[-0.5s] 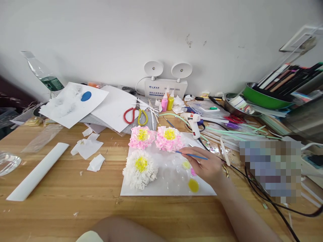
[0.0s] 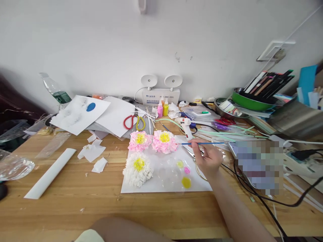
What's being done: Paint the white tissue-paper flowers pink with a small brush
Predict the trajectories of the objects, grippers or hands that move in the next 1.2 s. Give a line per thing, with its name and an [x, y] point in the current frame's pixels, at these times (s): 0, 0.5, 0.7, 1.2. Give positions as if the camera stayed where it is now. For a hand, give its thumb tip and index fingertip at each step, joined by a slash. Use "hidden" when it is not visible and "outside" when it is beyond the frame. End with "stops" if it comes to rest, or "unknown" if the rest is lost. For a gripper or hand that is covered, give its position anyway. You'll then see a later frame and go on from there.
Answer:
small blue paintbrush: [203, 143] [202, 137] [204, 139] [235, 186]
right hand: [193, 145]/[190, 144] [198, 139]/[197, 140] [200, 140]/[197, 140] [222, 178]/[214, 174]

